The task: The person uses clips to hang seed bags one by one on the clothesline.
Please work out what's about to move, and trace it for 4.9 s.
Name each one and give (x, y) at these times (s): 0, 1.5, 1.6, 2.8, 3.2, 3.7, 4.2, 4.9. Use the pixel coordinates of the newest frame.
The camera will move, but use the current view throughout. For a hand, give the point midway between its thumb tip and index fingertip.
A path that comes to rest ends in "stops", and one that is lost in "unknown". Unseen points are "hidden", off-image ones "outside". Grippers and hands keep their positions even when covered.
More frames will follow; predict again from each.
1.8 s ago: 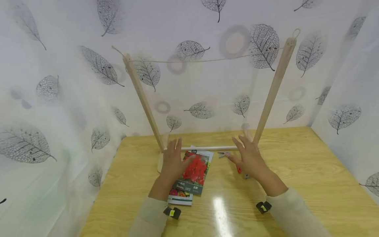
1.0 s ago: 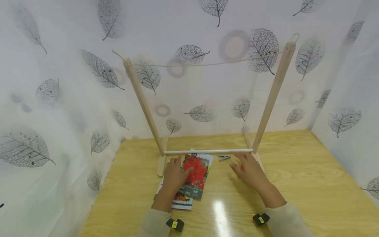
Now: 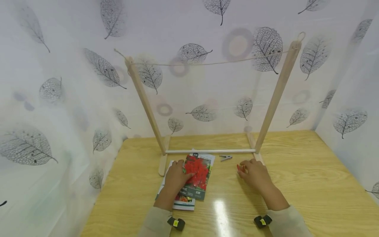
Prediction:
left hand: (189, 169) (185, 170) (185, 171) (183, 172) (183, 172) (183, 171) (183, 168) (180, 163)
right hand: (239, 170) (240, 174) (240, 175) (240, 173) (240, 171) (240, 165) (239, 166) (238, 161)

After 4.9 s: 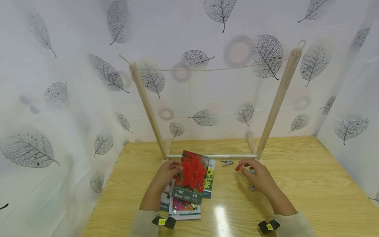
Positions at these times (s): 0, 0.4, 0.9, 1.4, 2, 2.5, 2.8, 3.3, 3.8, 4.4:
red flower seed packet: (191, 176) (188, 172) (187, 169) (186, 165) (183, 161) (179, 158) (178, 156) (176, 153) (173, 152) (171, 148)
red plastic clip: (239, 167) (236, 167) (238, 167) (238, 166) (239, 163) (237, 159) (236, 156) (234, 154) (234, 151) (234, 146)
left hand: (181, 167) (179, 164) (177, 161) (175, 159) (173, 153) (169, 151) (167, 150) (164, 147) (160, 145) (157, 142)
right hand: (239, 166) (237, 165) (237, 165) (238, 163) (238, 160) (236, 155) (235, 152) (233, 150) (233, 147) (234, 142)

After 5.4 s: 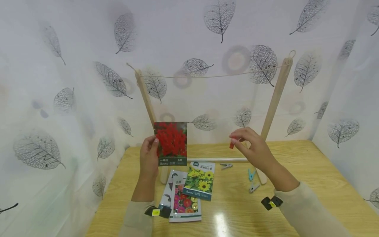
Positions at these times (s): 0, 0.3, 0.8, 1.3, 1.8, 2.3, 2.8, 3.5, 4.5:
red flower seed packet: (171, 144) (170, 141) (169, 139) (169, 137) (168, 133) (168, 131) (166, 128) (165, 125) (165, 122)
red plastic clip: (232, 144) (230, 142) (228, 139) (227, 134) (224, 130) (223, 124) (220, 119) (211, 112) (200, 99)
left hand: (157, 138) (157, 136) (155, 134) (154, 131) (154, 128) (154, 124) (152, 122) (150, 120) (149, 116)
right hand: (231, 140) (229, 139) (228, 136) (226, 131) (223, 127) (222, 121) (218, 116) (209, 108) (197, 94)

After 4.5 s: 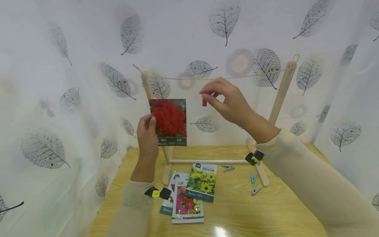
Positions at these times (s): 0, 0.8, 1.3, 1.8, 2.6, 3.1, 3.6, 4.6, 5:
red flower seed packet: (169, 122) (169, 120) (169, 119) (168, 117) (167, 116) (166, 114) (167, 112) stops
red plastic clip: (205, 100) (192, 84) (185, 74) (175, 70) (164, 70) (163, 73) (162, 80) stops
left hand: (154, 117) (154, 114) (154, 113) (152, 112) (152, 110) (151, 109) (151, 106) stops
right hand: (202, 96) (192, 79) (184, 67) (171, 62) (161, 62) (160, 66) (159, 72) stops

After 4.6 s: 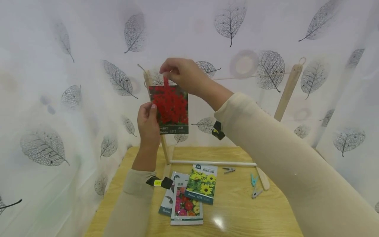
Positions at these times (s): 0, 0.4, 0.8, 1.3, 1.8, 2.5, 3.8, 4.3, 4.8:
left hand: (155, 104) (154, 104) (154, 104) (155, 106) (153, 108) (148, 114) (157, 123) (160, 126) (164, 130)
right hand: (162, 74) (161, 73) (161, 73) (162, 73) (163, 73) (170, 72) (192, 98) (198, 102) (203, 108)

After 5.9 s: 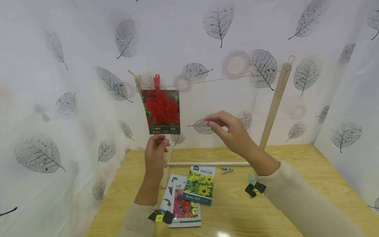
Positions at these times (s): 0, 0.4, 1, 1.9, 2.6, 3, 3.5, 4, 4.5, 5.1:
left hand: (165, 138) (168, 141) (172, 146) (179, 154) (184, 161) (186, 165) (189, 171) (190, 177) (190, 180) (190, 181)
right hand: (207, 123) (211, 128) (218, 135) (226, 147) (232, 158) (237, 165) (243, 174) (250, 181) (253, 185) (255, 187)

